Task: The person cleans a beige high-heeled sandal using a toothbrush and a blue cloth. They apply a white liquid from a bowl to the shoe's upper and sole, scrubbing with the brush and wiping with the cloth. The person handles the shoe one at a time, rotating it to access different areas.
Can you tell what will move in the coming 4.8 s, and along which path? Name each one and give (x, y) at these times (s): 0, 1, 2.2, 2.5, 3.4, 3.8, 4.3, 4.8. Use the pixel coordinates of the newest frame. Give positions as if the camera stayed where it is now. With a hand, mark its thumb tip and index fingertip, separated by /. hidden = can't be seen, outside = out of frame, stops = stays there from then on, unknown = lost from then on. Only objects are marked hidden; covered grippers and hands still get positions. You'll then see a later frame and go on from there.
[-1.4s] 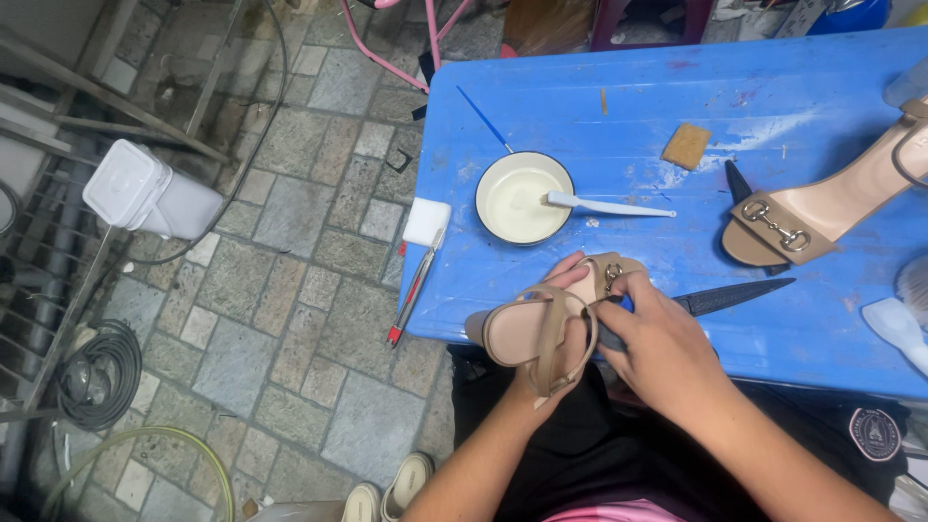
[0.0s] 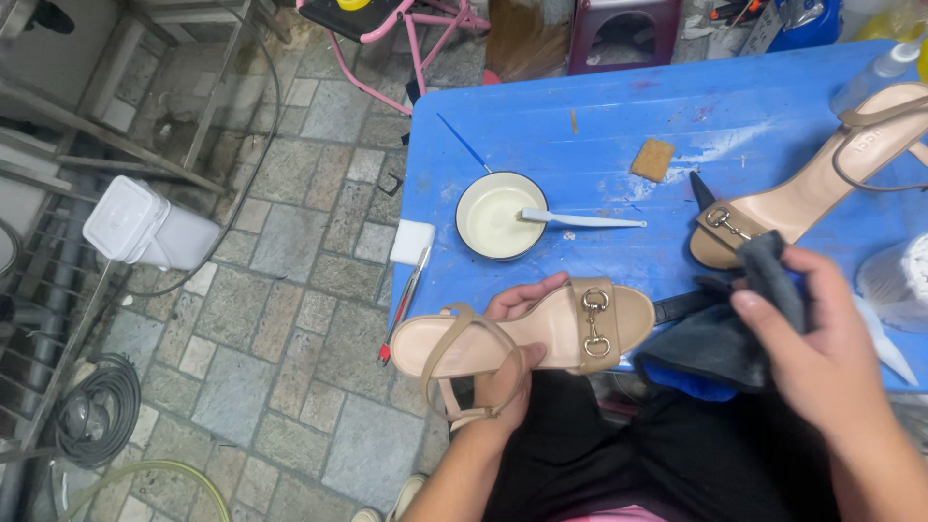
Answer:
beige high-heeled sandal: (525, 336) (543, 393) (520, 359) (477, 359) (446, 348) (464, 331) (466, 330) (479, 328)
blue and grey cloth: (718, 331) (653, 376) (733, 285) stops
white toothbrush: (583, 220) (583, 220) (583, 220) (583, 220) (544, 209) (593, 299) (607, 314) (598, 337)
left hand: (542, 355)/(542, 289) (564, 386)/(570, 320) (534, 354)/(526, 314) (486, 347)/(479, 319) (477, 346)/(459, 335) (493, 325)/(480, 320) (495, 322)/(483, 319) (498, 311)/(484, 304)
right hand: (746, 298)/(766, 255) (649, 338)/(650, 319) (620, 339)/(599, 326) (596, 262)/(605, 237) (555, 225)/(546, 209) (604, 315)/(599, 303) (617, 331)/(614, 318) (605, 355)/(606, 341)

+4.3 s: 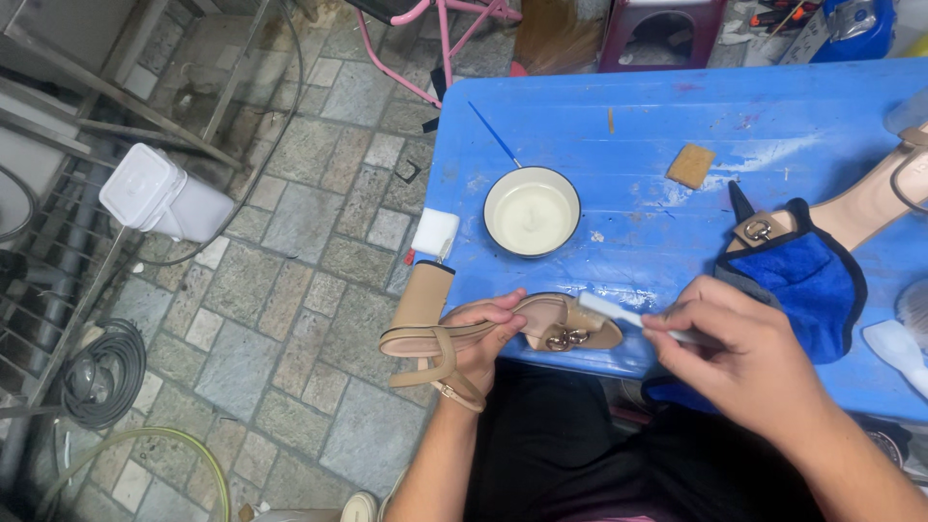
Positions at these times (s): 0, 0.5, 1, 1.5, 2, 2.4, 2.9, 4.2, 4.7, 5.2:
beige high-heeled sandal: (493, 326) (508, 325) (539, 316) (553, 311) (545, 306) stops
white toothbrush: (645, 322) (635, 345) (648, 347) (671, 326) (682, 330) (677, 340) (669, 345) (670, 327) (684, 327) (665, 355)
left hand: (522, 321)/(511, 317) (528, 309)/(514, 302) (551, 306)/(539, 294) (548, 313)/(539, 306) (608, 354)/(590, 308) (614, 337)/(599, 279) (559, 276)/(592, 268) (557, 283)/(597, 281) (559, 289)/(592, 274) (558, 280)/(593, 271)
right hand: (654, 340)/(652, 326) (641, 364)/(643, 350) (659, 364)/(675, 360) (681, 344)/(681, 327) (695, 350)/(693, 330) (685, 361)/(683, 342) (672, 368)/(673, 360) (675, 341)/(673, 320) (679, 341)/(684, 326) (665, 369)/(667, 352)

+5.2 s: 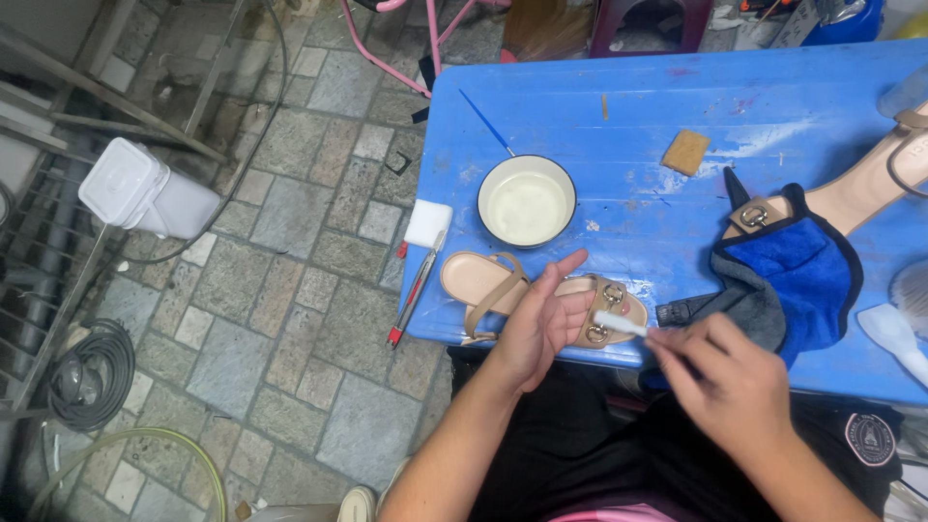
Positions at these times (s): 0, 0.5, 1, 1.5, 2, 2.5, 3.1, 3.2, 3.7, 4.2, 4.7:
beige high-heeled sandal: (536, 297) (530, 290) (534, 290) (534, 289) (536, 289) (564, 294) (578, 267) (583, 270) (578, 283) (576, 291) (566, 293)
white toothbrush: (655, 335) (639, 341) (646, 333) (661, 327) (631, 341) (647, 338) (631, 334) (640, 315) (665, 314) (664, 310) (651, 327)
left hand: (548, 264)/(583, 255) (543, 251)/(576, 243) (548, 252)/(579, 243) (549, 254)/(578, 244) (532, 252)/(563, 234) (530, 301)/(542, 214) (438, 271)/(517, 210) (444, 268)/(528, 215) (503, 356)/(504, 227) (561, 324)/(540, 216) (548, 303)/(538, 214)
right hand: (655, 348)/(657, 331) (642, 358)/(644, 345) (647, 347)/(654, 340) (658, 338)/(659, 327) (640, 368)/(644, 348) (647, 358)/(649, 345) (632, 341)/(642, 333) (638, 328)/(648, 320) (683, 344)/(680, 331) (679, 332)/(677, 328) (663, 343)/(660, 343)

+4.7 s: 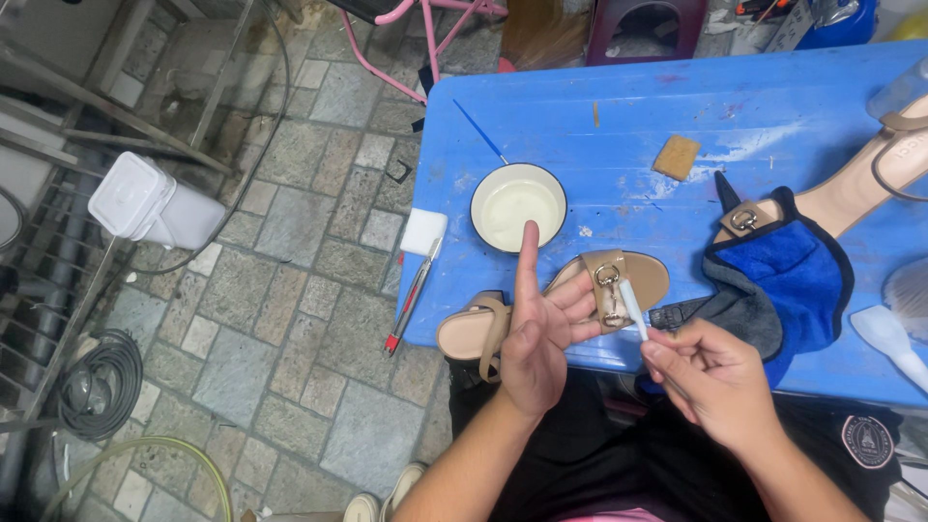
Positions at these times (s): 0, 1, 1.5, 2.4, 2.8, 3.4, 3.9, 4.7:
beige high-heeled sandal: (554, 304) (565, 304) (564, 317) (562, 329) (565, 329) (571, 292) (563, 287) (548, 315)
white toothbrush: (644, 336) (657, 347) (663, 336) (672, 305) (662, 309) (654, 366) (666, 348) (602, 219)
left hand: (532, 316)/(527, 227) (560, 297)/(543, 227) (575, 329)/(535, 249) (600, 373)/(553, 269) (602, 376)/(557, 269) (545, 260)/(556, 207) (504, 233)/(527, 216) (589, 272)/(627, 279)
right hand: (656, 352)/(653, 352) (654, 367)/(663, 365) (667, 353)/(672, 346) (673, 330)/(680, 338) (671, 322)/(680, 333) (651, 388)/(663, 380) (663, 358)/(678, 351) (611, 219)/(606, 215)

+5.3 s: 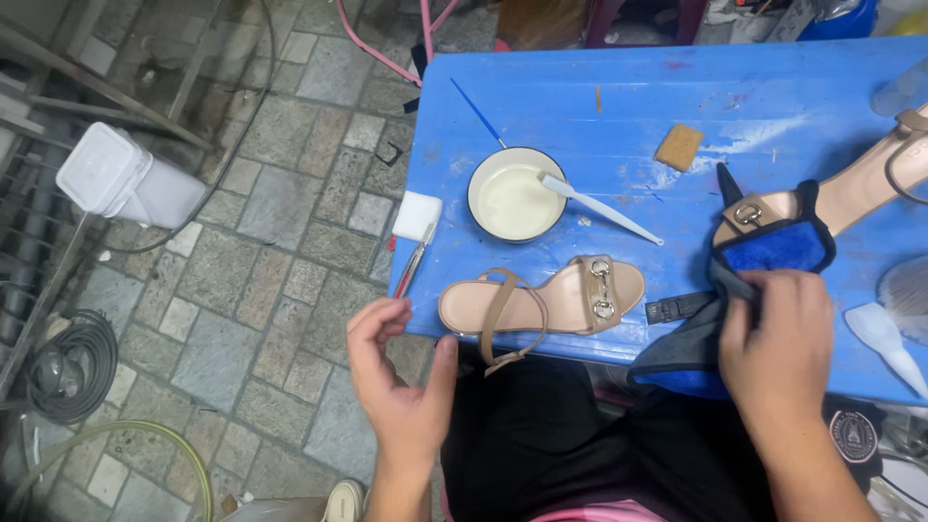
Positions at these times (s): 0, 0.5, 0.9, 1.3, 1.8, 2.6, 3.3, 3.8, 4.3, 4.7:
beige high-heeled sandal: (541, 302) (539, 305) (553, 334) (570, 356) (566, 344) (556, 294) (605, 370) (574, 335) (553, 327) (526, 295)
blue and grey cloth: (732, 302) (754, 327) (639, 332) (637, 369) (651, 378) (783, 329) (739, 271) (716, 314) (704, 320) (720, 319)
left hand: (459, 339)/(411, 296) (482, 309)/(468, 281) (495, 310)/(492, 299) (526, 329)/(518, 303) (532, 313)/(523, 297) (444, 290)/(463, 296) (498, 416)/(471, 350) (518, 384)/(478, 322) (498, 329)/(479, 290) (452, 290)/(451, 260)
right hand: (734, 291)/(754, 279) (828, 325)/(832, 319) (592, 393)/(609, 321) (616, 425)/(609, 322) (667, 311)/(653, 302) (866, 341)/(833, 309) (787, 262)/(732, 247) (751, 298)/(736, 260) (754, 276)/(759, 261) (731, 317)/(734, 272)

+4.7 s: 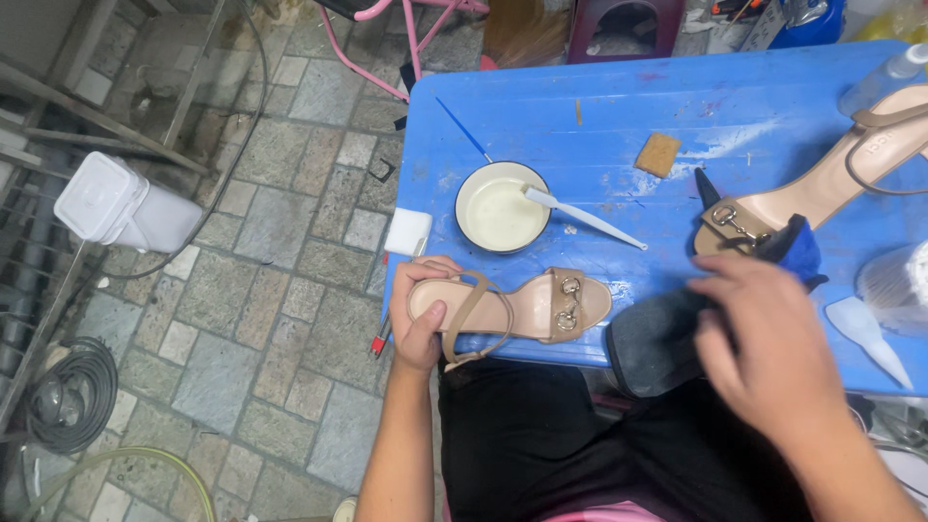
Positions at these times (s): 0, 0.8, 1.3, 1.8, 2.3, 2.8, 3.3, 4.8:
beige high-heeled sandal: (510, 307) (493, 309) (492, 308) (497, 305) (489, 306) (496, 311) (492, 310) (503, 304)
blue and grey cloth: (689, 322) (675, 319) (669, 311) (670, 307) (670, 316) (666, 311) (657, 312) (677, 339)
left hand: (441, 305)/(440, 277) (400, 291)/(426, 258) (422, 292)/(422, 256) (452, 289)/(430, 259) (451, 299)/(409, 269) (541, 340)/(537, 318) (546, 339)/(530, 326) (573, 318)/(561, 315)
right hand: (708, 320)/(707, 277) (573, 331)/(580, 309) (580, 339)/(545, 318) (573, 330)/(554, 311) (569, 317)/(578, 301) (597, 339)/(566, 322) (584, 347)/(561, 314) (627, 319)/(619, 281)

